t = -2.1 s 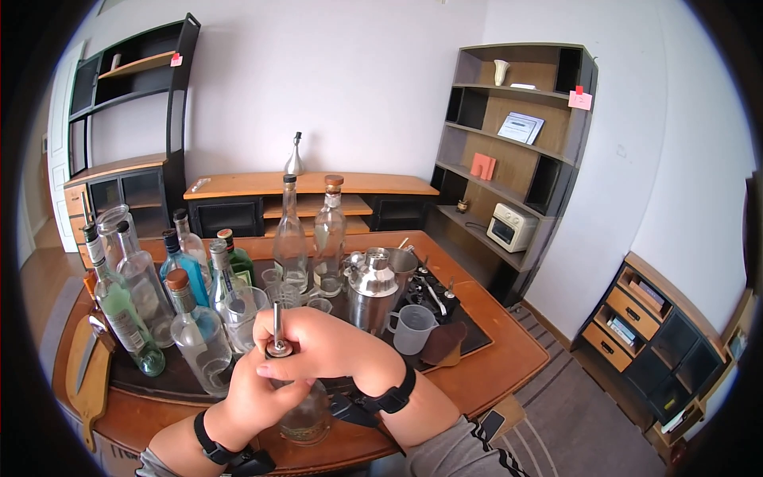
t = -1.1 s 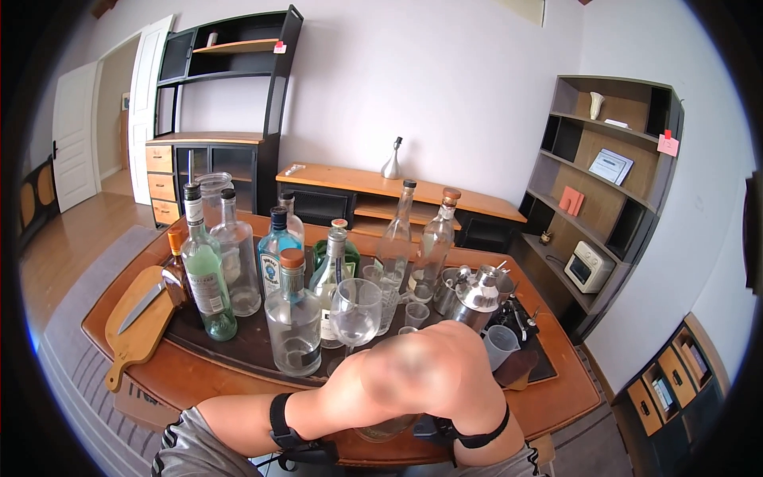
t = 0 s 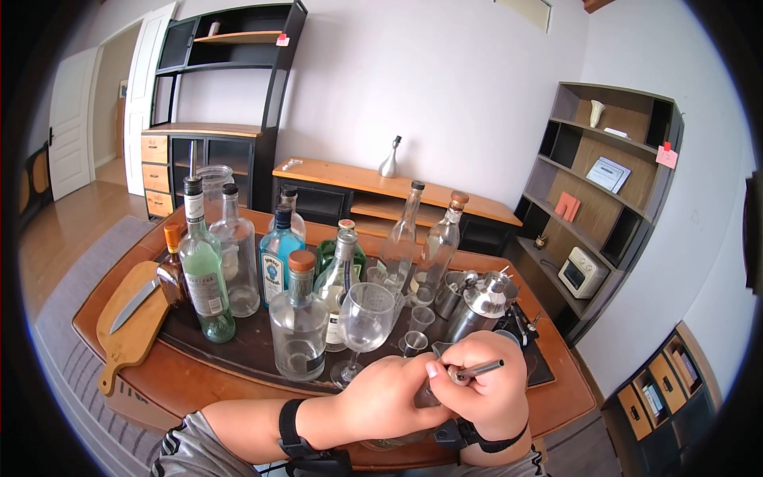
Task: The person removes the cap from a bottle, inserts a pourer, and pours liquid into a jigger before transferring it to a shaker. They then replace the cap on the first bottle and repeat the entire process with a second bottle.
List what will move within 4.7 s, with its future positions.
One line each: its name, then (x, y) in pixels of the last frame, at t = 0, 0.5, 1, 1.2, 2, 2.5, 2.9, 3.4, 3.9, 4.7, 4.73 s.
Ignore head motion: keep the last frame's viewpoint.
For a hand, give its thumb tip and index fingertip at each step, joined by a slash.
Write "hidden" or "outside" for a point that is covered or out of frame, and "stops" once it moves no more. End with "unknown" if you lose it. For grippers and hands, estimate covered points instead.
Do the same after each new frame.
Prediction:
clear glass bottle with green and orange label: (401, 432) (402, 436) (411, 421) (404, 411) (400, 391) stops
steel pourer with black stopper: (465, 373) (479, 368) (624, 332) (595, 318) (502, 398) (456, 415) (429, 443) (413, 418) (409, 402) (421, 427) (421, 428)
left hand: (450, 408)/(437, 374) (459, 412)/(442, 380) (451, 406)/(431, 375) (434, 383)/(408, 360) (433, 412)/(442, 375) (406, 428)/(420, 407) (410, 432)/(422, 396) (391, 407)/(410, 399) (371, 406)/(366, 357) (414, 434)/(399, 377) (415, 435)/(400, 380)
right hand: (424, 368)/(446, 371) (436, 366)/(456, 370) (615, 317)/(616, 323) (577, 306)/(583, 313) (451, 417)/(468, 391) (406, 426)/(412, 376) (404, 409)/(420, 356) (424, 410)/(439, 352) (435, 404)/(427, 363) (432, 428)/(424, 401) (431, 429)/(424, 404)

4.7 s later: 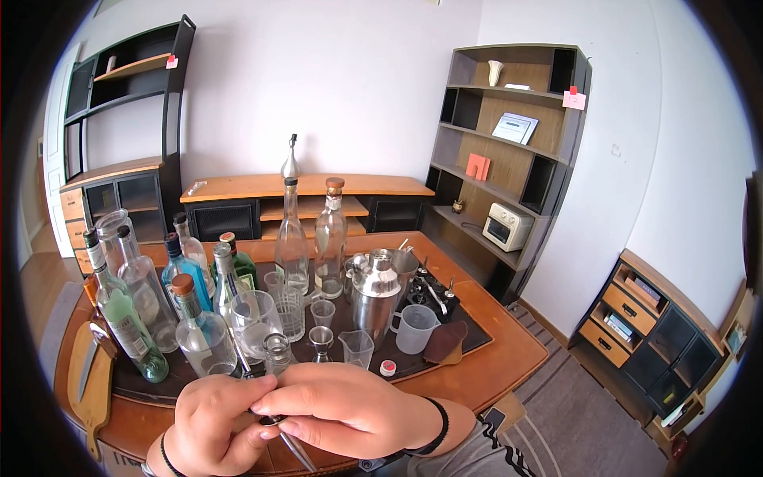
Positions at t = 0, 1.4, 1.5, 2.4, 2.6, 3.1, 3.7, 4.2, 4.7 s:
steel pourer with black stopper: (278, 427) (451, 368) (487, 363) (544, 265) (518, 230) (443, 259) (446, 269) (445, 273) (441, 281)
left hand: (284, 434)/(251, 381) (292, 390)/(279, 341) (297, 382)/(284, 335) (306, 367)/(289, 331) (307, 366)/(291, 331) (307, 366)/(289, 331) (307, 367)/(289, 331) (299, 366)/(287, 331) (300, 365)/(288, 330)
right hand: (286, 428)/(257, 402) (405, 385)/(431, 343) (445, 391)/(473, 336) (553, 259)/(547, 233) (522, 222)/(515, 214) (439, 259)/(439, 253) (445, 266)/(449, 263) (446, 268)/(446, 268) (438, 273)/(438, 275)

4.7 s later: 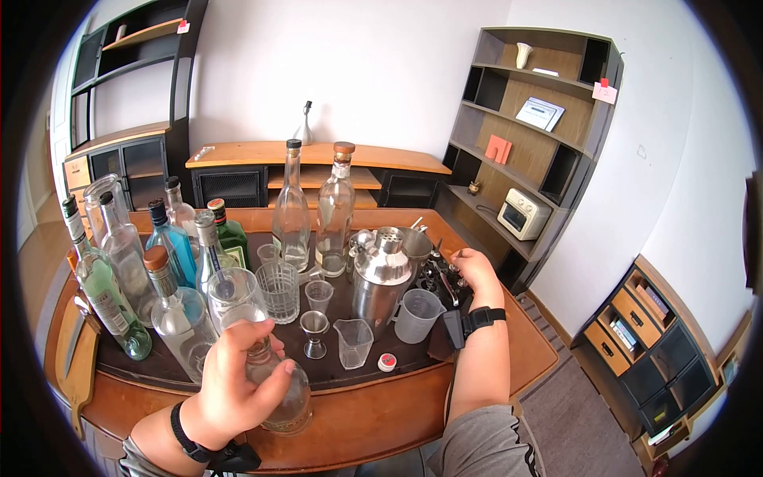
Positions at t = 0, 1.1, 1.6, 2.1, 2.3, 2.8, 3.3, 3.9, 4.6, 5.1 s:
clear glass bottle with green and orange label: (280, 391) (270, 389) (267, 397) (269, 394) (261, 399) (263, 400) (265, 404) (265, 399) (264, 410) (78, 352)
white bottle cap with red top: (386, 361) (386, 361) (386, 363) (293, 332) (251, 341) (253, 335) (247, 348) (244, 341) (322, 343) (342, 349)
left hand: (281, 365)/(266, 325) (289, 369)/(256, 293) (292, 371)/(272, 339) (298, 371)/(275, 333) (291, 371)/(270, 331) (288, 363)/(265, 324) (289, 372)/(264, 331) (288, 372)/(266, 317) (295, 400)/(270, 361) (47, 277)/(41, 267)
right hand: (453, 259)/(452, 261) (505, 322)/(498, 294) (384, 370)/(386, 350) (286, 356)/(282, 320) (249, 361)/(233, 323) (250, 351)/(229, 318) (240, 361)/(230, 333) (237, 352)/(225, 323) (316, 370)/(296, 319) (335, 373)/(312, 324)

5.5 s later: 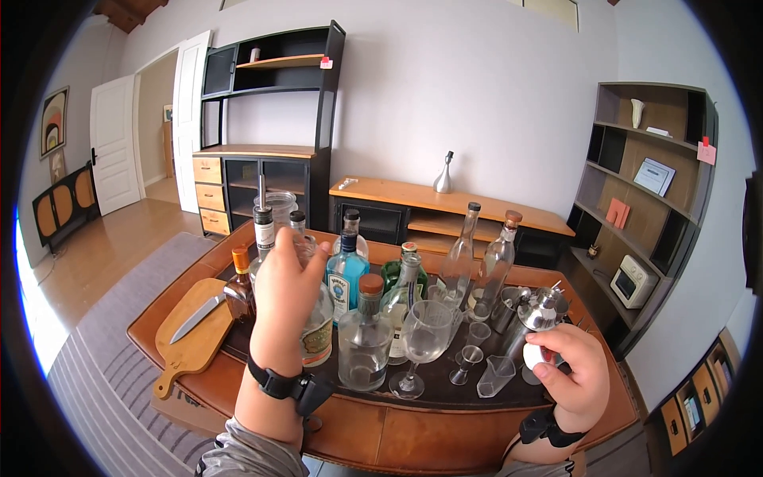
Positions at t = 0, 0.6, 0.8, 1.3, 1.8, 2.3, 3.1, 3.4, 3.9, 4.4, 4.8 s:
white bottle cap with red top: (535, 355) (542, 359) (542, 360) (538, 362) (530, 365) (528, 365) (451, 396) hidden hidden hidden hidden
pale green bottle with white label: (263, 256) (263, 256) (263, 256) (263, 256) (271, 296) (257, 292) (419, 428) (451, 424) (468, 427) stops
steel pourer with black stopper: (262, 199) (262, 199) (262, 199) (262, 199) (262, 199) (221, 190) (405, 316) (464, 335) (471, 331) (480, 335) (486, 336)
left hand: (324, 248)/(300, 250) (339, 271)/(317, 263) (339, 280)/(317, 272) (324, 273)/(309, 265) (276, 240)/(257, 223) (252, 231)/(239, 228) (444, 406)/(439, 393) (467, 399)/(466, 393) (469, 400)/(474, 391) (479, 404)/(475, 383) (478, 398)/(471, 375)
right hand: (532, 368)/(532, 340) (540, 372)/(541, 342) (542, 372)/(540, 344) (537, 374)/(536, 345) (528, 378)/(527, 351) (527, 377)/(524, 351) (443, 404)/(447, 400) (423, 401)/(413, 393) (420, 390)/(413, 383) (424, 398)/(413, 383) (423, 403)/(414, 385)

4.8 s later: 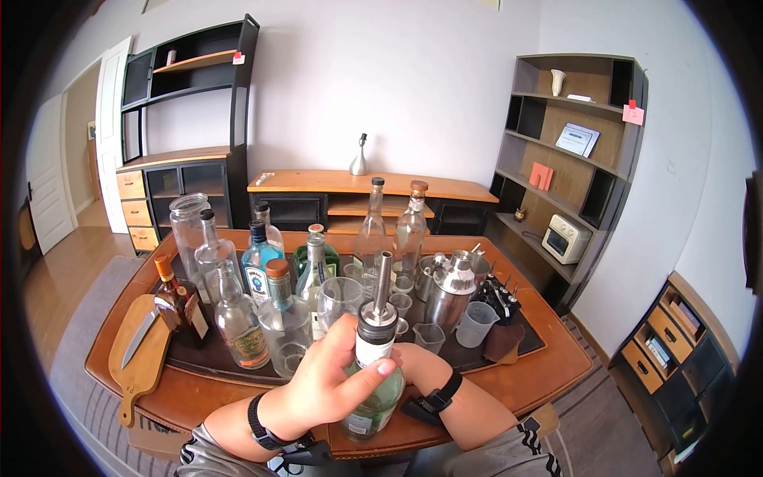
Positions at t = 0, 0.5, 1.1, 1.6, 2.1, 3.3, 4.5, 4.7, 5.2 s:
pale green bottle with white label: (372, 396) (371, 397) (406, 394) (449, 432) (449, 426) (401, 381) (393, 388) stops
steel pourer with black stopper: (380, 301) (391, 304) (448, 347) (507, 411) (516, 400) (526, 248) (497, 270) (497, 270) (500, 276)
left hand: (389, 364)/(379, 342) (396, 369)/(379, 344) (426, 406)/(423, 361) (446, 445)/(459, 406) (445, 440)/(459, 397) (419, 384)/(418, 348) (416, 388)/(413, 356) stops
right hand: (358, 381)/(346, 364) (412, 340)/(403, 306) (400, 373)/(412, 335) (468, 439)/(459, 411) (475, 428)/(473, 390) (513, 250)/(518, 241) (503, 269)/(502, 268) stops

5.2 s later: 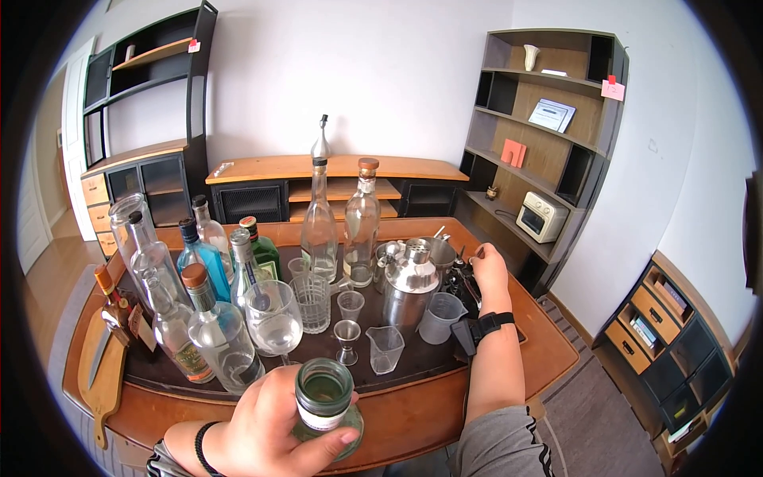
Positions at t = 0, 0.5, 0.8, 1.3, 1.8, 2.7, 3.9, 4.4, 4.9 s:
pale green bottle with white label: (330, 423) (330, 423) (329, 422) (329, 422) (328, 422) (329, 424) (327, 415) (323, 422) (315, 422)
left hand: (349, 434)/(340, 394) (357, 438)/(336, 383) (349, 432)/(341, 393) (348, 432)/(340, 392) (348, 432)/(339, 394) (356, 437)/(333, 381) (353, 430)/(334, 375) (345, 424)/(325, 381) (344, 439)/(317, 382)
right hand: (474, 258)/(477, 254) (471, 259)/(473, 257) (471, 259)/(471, 256) (475, 261)/(472, 254) (475, 259)/(473, 249) (467, 258)/(467, 252) (345, 387)/(349, 385) (309, 415)/(291, 399) (327, 386)/(309, 378)

